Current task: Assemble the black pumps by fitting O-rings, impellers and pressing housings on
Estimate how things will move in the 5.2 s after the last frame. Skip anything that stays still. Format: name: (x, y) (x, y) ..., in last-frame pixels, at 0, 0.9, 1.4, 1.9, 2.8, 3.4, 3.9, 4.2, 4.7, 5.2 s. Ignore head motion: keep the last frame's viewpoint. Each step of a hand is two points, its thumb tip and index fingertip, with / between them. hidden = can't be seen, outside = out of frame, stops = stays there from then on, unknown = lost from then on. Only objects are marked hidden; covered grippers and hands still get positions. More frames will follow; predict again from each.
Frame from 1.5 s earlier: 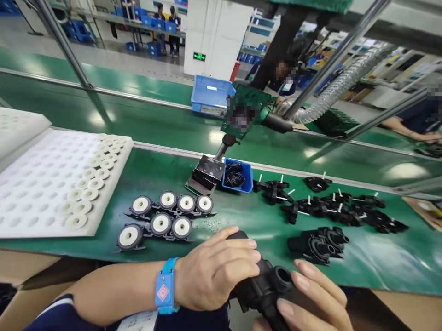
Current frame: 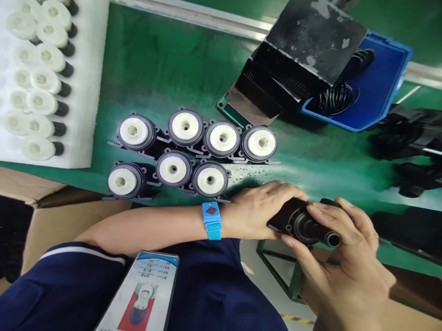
assembled black pump: (300, 223) (297, 220) (308, 262) (291, 266) (312, 207) (395, 218) (402, 225) stops
black pump body with white impeller: (210, 180) (210, 180) (210, 180) (210, 180) (210, 180) (210, 180) (210, 180) (208, 180) (241, 213) (249, 220)
black housing cover with white shaft: (395, 123) (395, 123) (395, 123) (395, 123) (395, 123) (395, 123) (395, 123) (395, 123) (405, 96) (423, 82)

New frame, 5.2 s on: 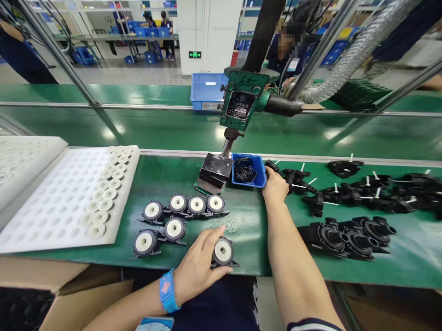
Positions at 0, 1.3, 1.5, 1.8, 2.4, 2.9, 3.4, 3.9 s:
black pump body with white impeller: (222, 252) (217, 250) (215, 250) (216, 252) (215, 251) (215, 250) (213, 251) (219, 256)
black housing cover with white shaft: (272, 167) (237, 245) (227, 246) (216, 245) (211, 246) (214, 246) (214, 247) (224, 253)
left hand: (225, 263)/(222, 225) (229, 272)/(213, 218) (227, 270)/(212, 218) (228, 271)/(216, 219) (221, 267)/(213, 253) (220, 264)/(213, 257) (222, 265)/(216, 237) (236, 281)/(227, 241)
right hand: (260, 172)/(267, 170) (242, 250)/(251, 240) (241, 254)/(236, 240) (230, 261)/(216, 241) (215, 259)/(208, 233) (216, 260)/(213, 236) (217, 259)/(214, 236) (237, 269)/(250, 235)

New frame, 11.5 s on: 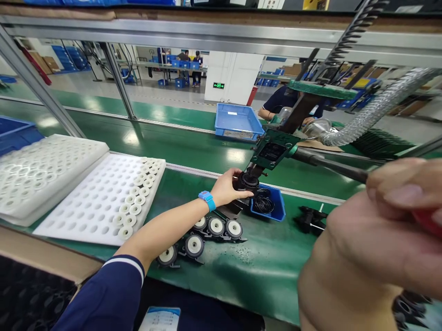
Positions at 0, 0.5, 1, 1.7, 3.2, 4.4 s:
black pump body with white impeller: (244, 188) (242, 189) (248, 280) (241, 278) (250, 279) (389, 306)
black housing cover with white shaft: (249, 181) (246, 179) (264, 285) (258, 283) (267, 296) (328, 281)
assembled black pump: hidden hidden (367, 293) (367, 293) (367, 293) (402, 308)
assembled black pump: hidden hidden (386, 288) (386, 288) (386, 288) (412, 295)
left hand: (253, 195)/(242, 174) (252, 194)/(241, 174) (269, 318)/(259, 271) (251, 296)/(254, 270) (258, 305)/(260, 278) (328, 296)/(325, 263)

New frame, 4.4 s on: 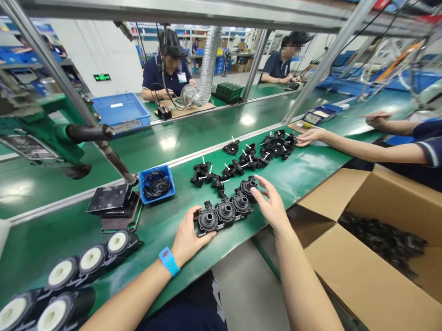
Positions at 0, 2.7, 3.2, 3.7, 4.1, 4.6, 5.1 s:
assembled black pump: (225, 213) (269, 176) (302, 151) (296, 155) (288, 158) (275, 164) (275, 164)
black pump body with white impeller: (206, 223) (258, 187) (294, 160) (275, 169) stops
black housing cover with white shaft: (208, 219) (260, 183) (298, 155) (291, 158) (283, 161) (271, 167) (271, 167)
black pump body with white impeller: (57, 314) (57, 314) (57, 314) (57, 314) (57, 314) (90, 305) (104, 290)
assembled black pump: (240, 203) (278, 171) (308, 145) (302, 149) (294, 152) (283, 158) (283, 158)
assembled black pump: (249, 188) (286, 165) (315, 140) (308, 143) (301, 146) (289, 152) (289, 152)
right hand: (251, 189)/(254, 179) (251, 188)/(256, 177) (287, 158)/(295, 151) (152, 252)/(146, 237) (79, 327)/(86, 297) (107, 309)/(115, 299) (117, 299)/(119, 294)

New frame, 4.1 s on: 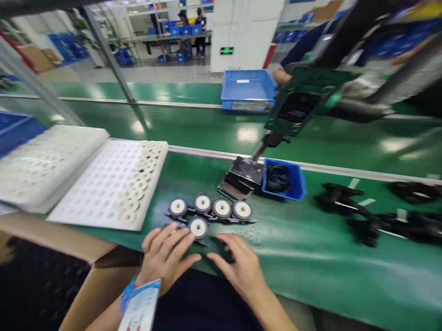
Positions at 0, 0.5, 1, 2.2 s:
black pump body with white impeller: (198, 228) (217, 244) (229, 243) (228, 248)
black housing cover with white shaft: (365, 230) (365, 230) (365, 230) (341, 230)
left hand: (192, 250)/(193, 236) (219, 254)/(223, 232) (232, 256)/(228, 221) (234, 255)/(226, 220)
right hand: (210, 253)/(213, 235) (229, 259)/(230, 254) (242, 261)/(239, 256) (382, 246)/(362, 232)

